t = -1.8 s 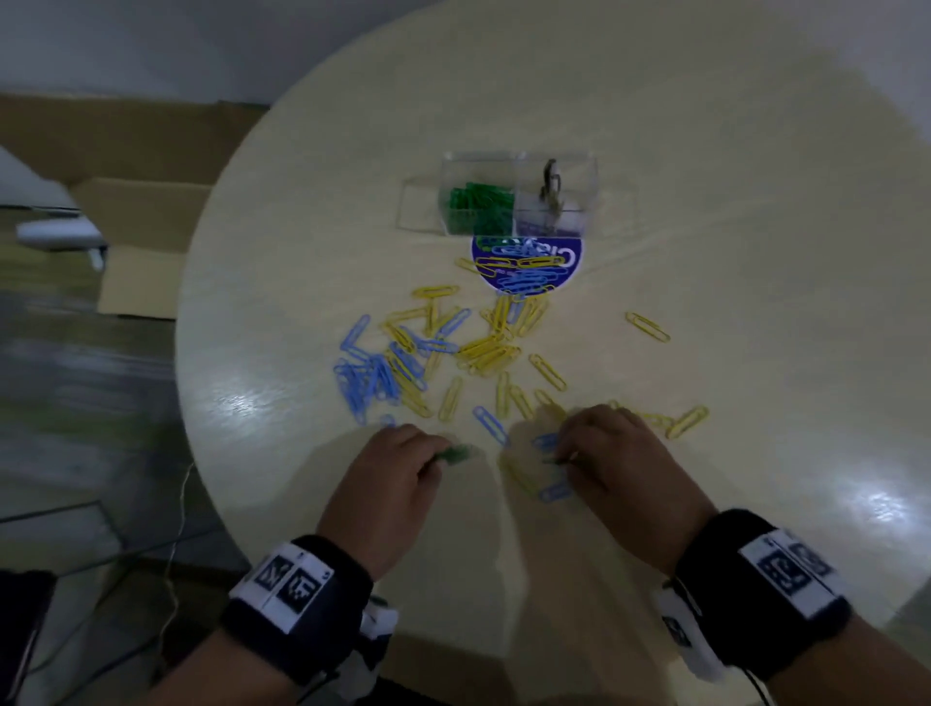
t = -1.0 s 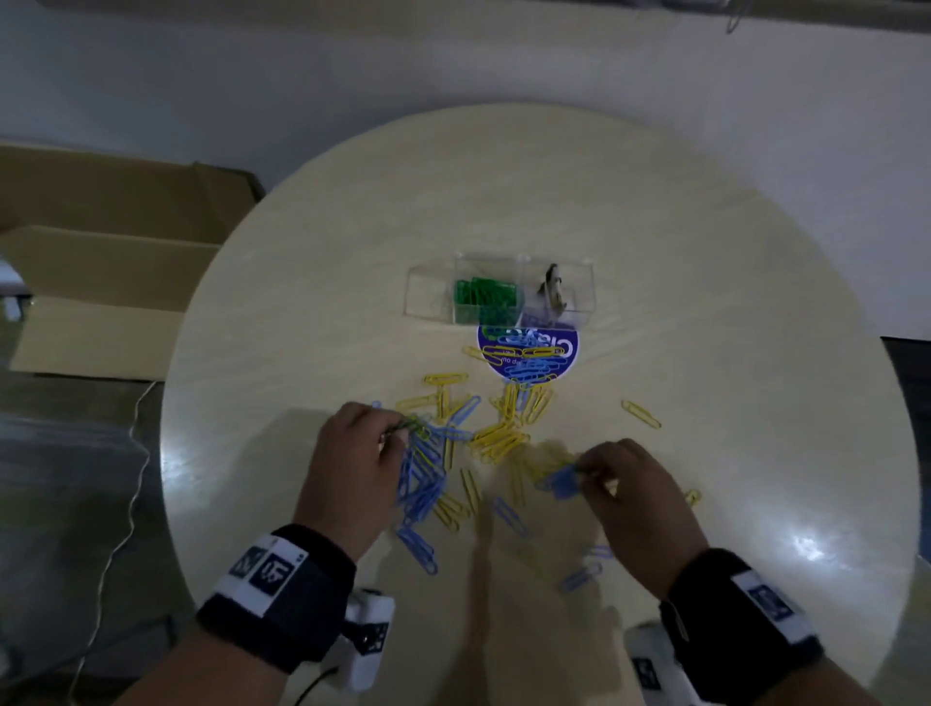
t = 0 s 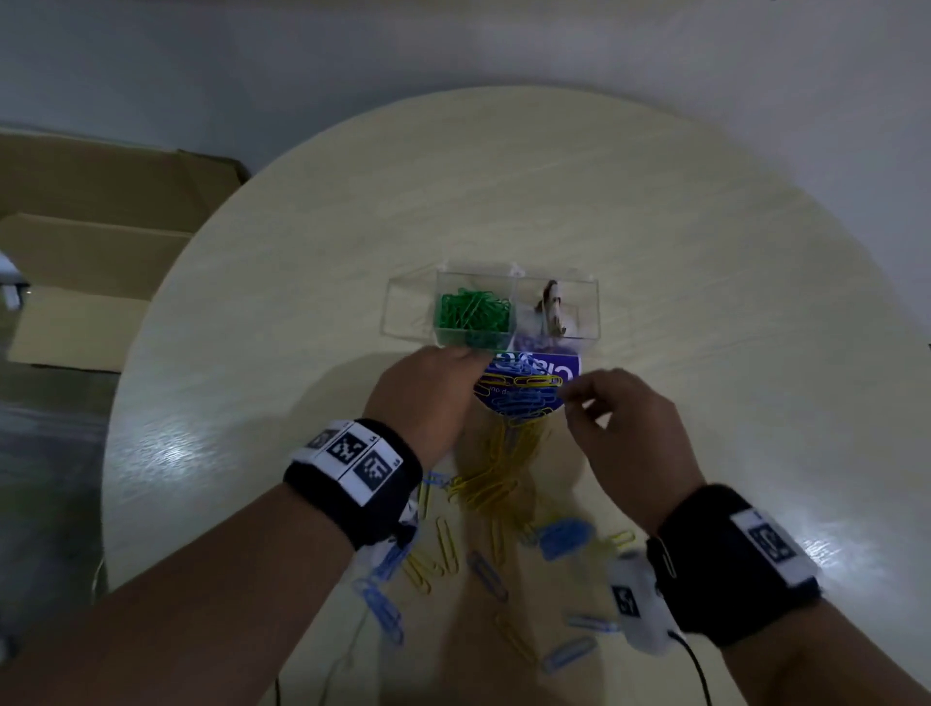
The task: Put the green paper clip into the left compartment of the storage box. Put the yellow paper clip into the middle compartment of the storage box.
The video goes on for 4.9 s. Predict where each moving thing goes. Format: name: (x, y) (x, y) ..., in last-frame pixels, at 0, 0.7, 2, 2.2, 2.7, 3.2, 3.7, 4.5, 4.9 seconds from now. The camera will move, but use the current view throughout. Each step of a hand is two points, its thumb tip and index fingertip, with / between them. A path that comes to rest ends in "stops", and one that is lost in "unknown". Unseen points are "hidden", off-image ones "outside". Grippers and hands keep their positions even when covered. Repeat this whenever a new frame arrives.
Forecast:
bunch of yellow paper clips: hidden hidden (422, 434) (442, 394) (427, 403) (477, 347) (530, 288) hidden hidden
bunch of yellow paper clips: hidden hidden hidden hidden (476, 441) (497, 438) (617, 356) hidden hidden
left hand: (455, 395)/(492, 357) (453, 295)/(457, 297) (406, 437)/(409, 434) (427, 407)/(435, 391) (420, 412)/(417, 408) (415, 437)/(418, 421) (537, 295)/(524, 284) (442, 396)/(465, 385) (450, 402)/(453, 404)
right hand: (573, 408)/(561, 400) (572, 414)/(559, 400) (554, 462)/(556, 455) (547, 464)/(559, 461) (488, 460)/(492, 440) (514, 456)/(512, 452) (620, 383)/(626, 384) (577, 379)/(561, 370) (565, 397)/(555, 392)

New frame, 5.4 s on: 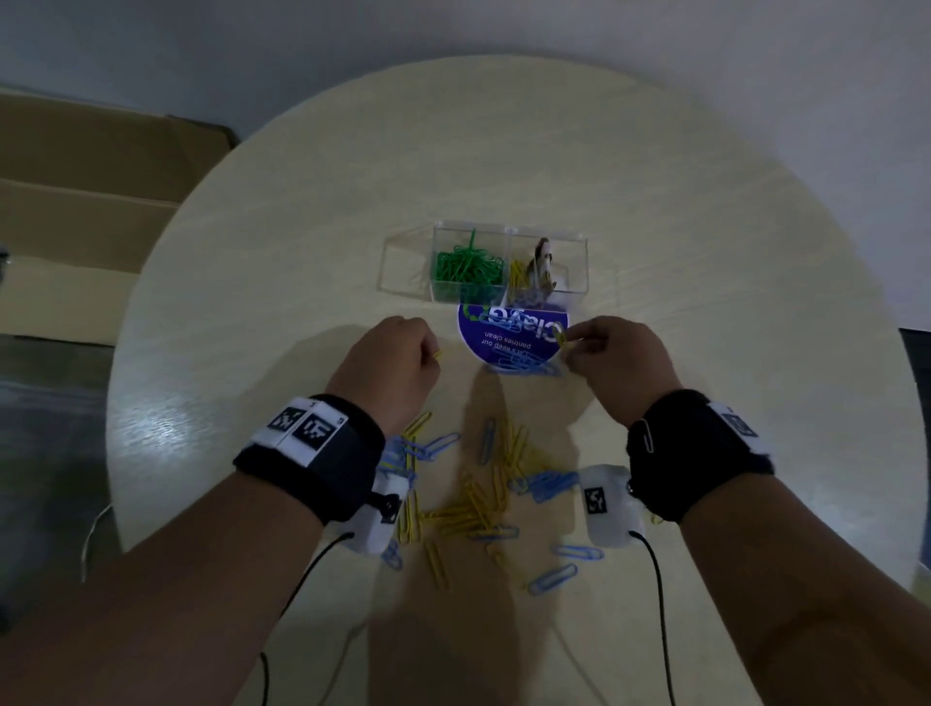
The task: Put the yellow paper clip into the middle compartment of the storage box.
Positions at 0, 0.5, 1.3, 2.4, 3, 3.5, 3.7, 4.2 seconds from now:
bunch of yellow paper clips: (435, 354) (415, 419) (424, 398) (518, 237) hidden hidden hidden hidden
bunch of yellow paper clips: (564, 338) (548, 413) (539, 427) (604, 315) hidden hidden hidden hidden
left hand: (429, 362)/(434, 356) (410, 426)/(411, 421) (429, 412)/(427, 375) (517, 244)/(511, 234) (418, 324)/(428, 309) (394, 555)/(408, 469) (404, 571)/(422, 467) (327, 416)/(319, 417)
right hand: (571, 356)/(564, 344) (540, 423)/(547, 406) (528, 446)/(543, 407) (604, 331)/(613, 327) (563, 260)/(562, 248) (475, 574)/(501, 468) (484, 510)/(517, 422) (525, 436)/(514, 407)

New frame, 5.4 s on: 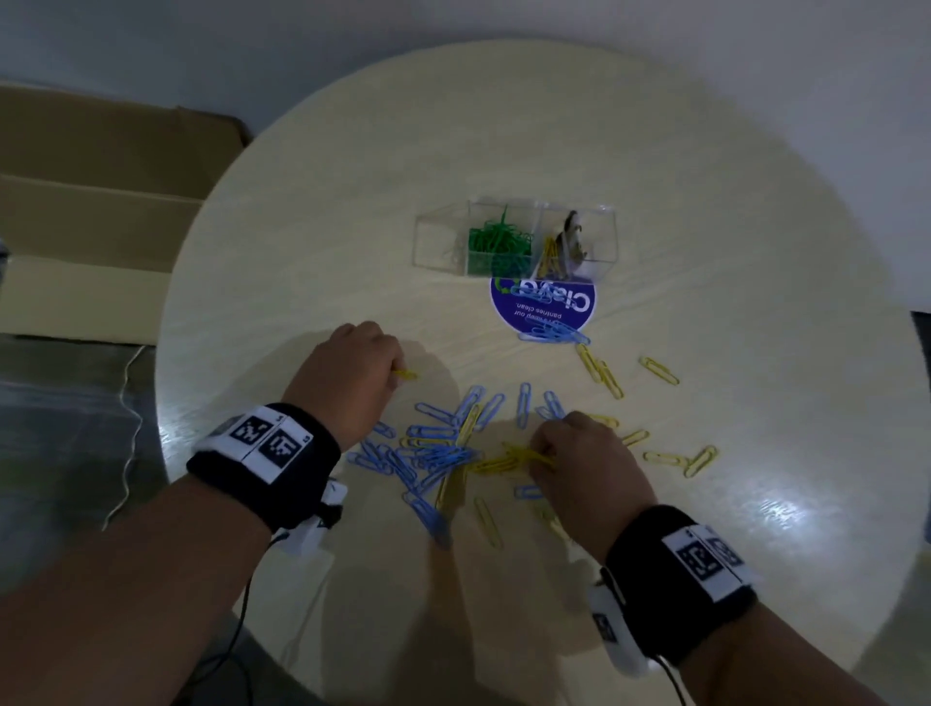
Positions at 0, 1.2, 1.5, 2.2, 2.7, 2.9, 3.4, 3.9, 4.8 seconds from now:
bunch of yellow paper clips: (529, 456) (598, 226) hidden hidden hidden hidden hidden hidden hidden
bunch of yellow paper clips: hidden hidden hidden (493, 467) (493, 467) (493, 467) (513, 475) (506, 514) (537, 497)
bunch of yellow paper clips: hidden hidden hidden hidden (453, 485) (453, 485) (453, 485) (453, 485) (457, 464)
left hand: (396, 379)/(395, 373) (508, 224)/(510, 205) (448, 333)/(458, 316) (457, 535)/(474, 502) (378, 494)/(390, 482) (369, 502)/(384, 486) (368, 444)/(371, 437) (429, 486)/(433, 480) (443, 482)/(437, 473)
right hand: (532, 467)/(534, 460) (602, 237)/(610, 248) (600, 232)/(604, 227) (561, 535)/(568, 466) (551, 543)/(531, 498) (569, 541)/(556, 507) (521, 488)/(517, 477) (512, 529)/(509, 511) (552, 512)/(547, 498)

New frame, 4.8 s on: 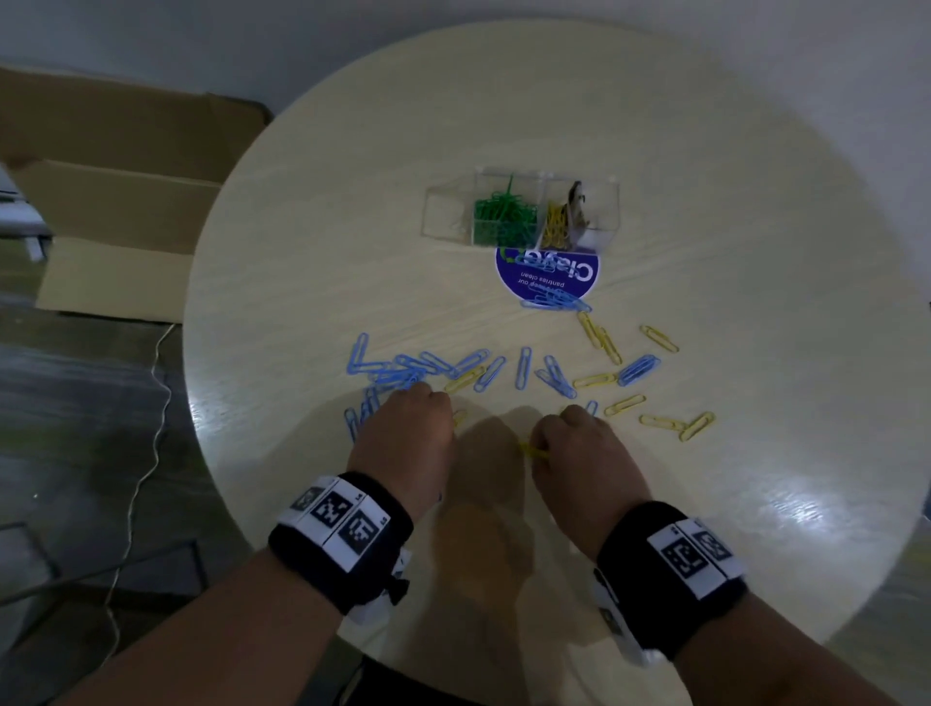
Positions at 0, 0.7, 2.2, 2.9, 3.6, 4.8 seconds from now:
bunch of yellow paper clips: (532, 451) (602, 371) hidden hidden hidden hidden
bunch of yellow paper clips: (457, 418) (518, 273) hidden hidden hidden hidden
bunch of yellow paper clips: hidden hidden (467, 381) (472, 383) (504, 400) (546, 239)
bunch of yellow paper clips: hidden hidden hidden hidden (662, 434) (626, 329)
left hand: (443, 435)/(438, 427) (515, 305)/(511, 295) (438, 390)/(454, 357) (459, 398)/(464, 390) (492, 409)/(499, 404) (542, 253)/(546, 242)
right hand: (546, 466)/(542, 454) (605, 397)/(595, 384) (508, 500)/(502, 423) (659, 343)/(647, 338) (676, 452)/(663, 431) (623, 330)/(615, 319)

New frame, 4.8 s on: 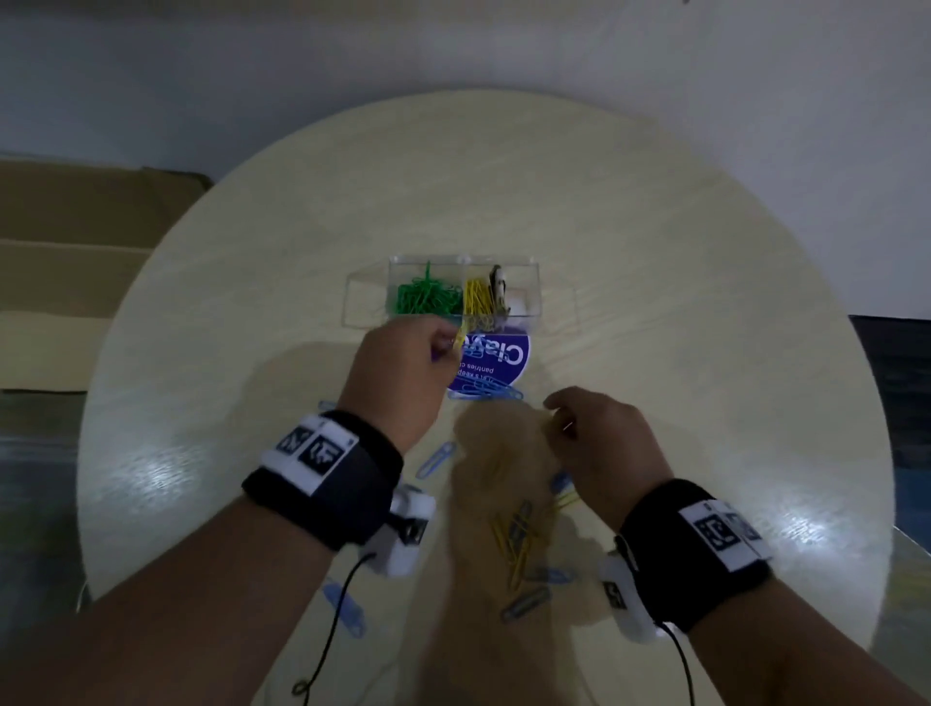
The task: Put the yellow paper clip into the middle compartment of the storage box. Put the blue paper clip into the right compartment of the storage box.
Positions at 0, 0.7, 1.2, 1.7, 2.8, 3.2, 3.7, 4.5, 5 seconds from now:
bunch of yellow paper clips: (554, 424) (477, 288) hidden hidden hidden hidden hidden hidden hidden
bunch of yellow paper clips: hidden hidden (500, 466) (505, 483) (502, 507) hidden hidden (473, 278) hidden
bunch of yellow paper clips: hidden hidden hidden (574, 509) (601, 518) (583, 552) (519, 557) (538, 494) (495, 279)
left hand: (455, 354)/(459, 339) (416, 305)/(425, 297) (469, 517)/(498, 490) (487, 488)/(485, 483) (473, 529)/(479, 522) (460, 518)/(482, 505) (425, 504)/(447, 484) (477, 272)/(472, 271) (419, 273)/(428, 268)
right hand: (550, 426)/(543, 412) (486, 281)/(491, 278) (582, 551)/(572, 507) (580, 520)/(565, 504) (605, 536)/(598, 517) (587, 570)/(577, 560) (536, 561)/(531, 562) (557, 511)/(544, 502) (497, 284)/(503, 293)

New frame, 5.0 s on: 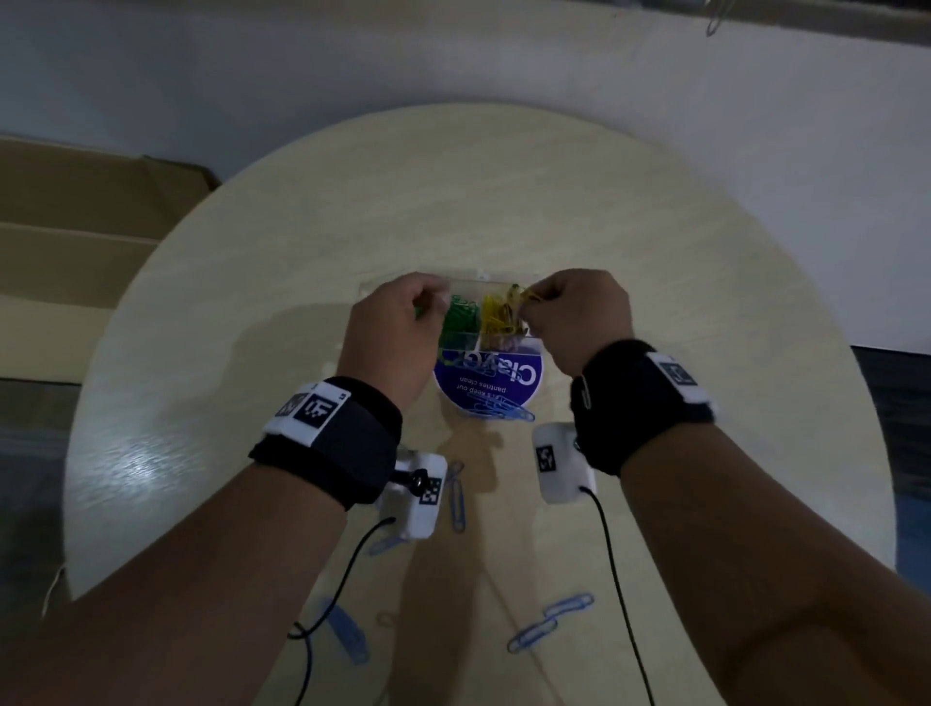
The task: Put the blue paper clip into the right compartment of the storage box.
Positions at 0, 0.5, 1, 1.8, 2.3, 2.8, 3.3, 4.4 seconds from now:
bunch of yellow paper clips: (516, 298) (490, 314) hidden hidden hidden hidden hidden hidden
small bunch of blue paper clips: (595, 466) (595, 466) (595, 466) (595, 466) (521, 460) (499, 425) (492, 432) (495, 433)
bunch of blue paper clips: hidden hidden (322, 494) (398, 467) (425, 460) stops
blue paper clip: hidden hidden hidden (384, 409) (384, 409) (407, 413) (411, 406) (398, 440)
left hand: (442, 289)/(450, 284) (304, 456)/(310, 455) (317, 554)/(314, 505) (391, 541)/(385, 544) (412, 489)/(409, 458) (394, 423)/(402, 400) (398, 419)/(402, 418) (375, 464)/(374, 466)
right hand: (519, 303)/(523, 313) (499, 323)/(497, 330) (548, 619)/(568, 529) (502, 539)/(498, 544) (527, 476)/(520, 462) (504, 440)/(503, 411) (493, 455)/(491, 418) (508, 437)/(508, 435)

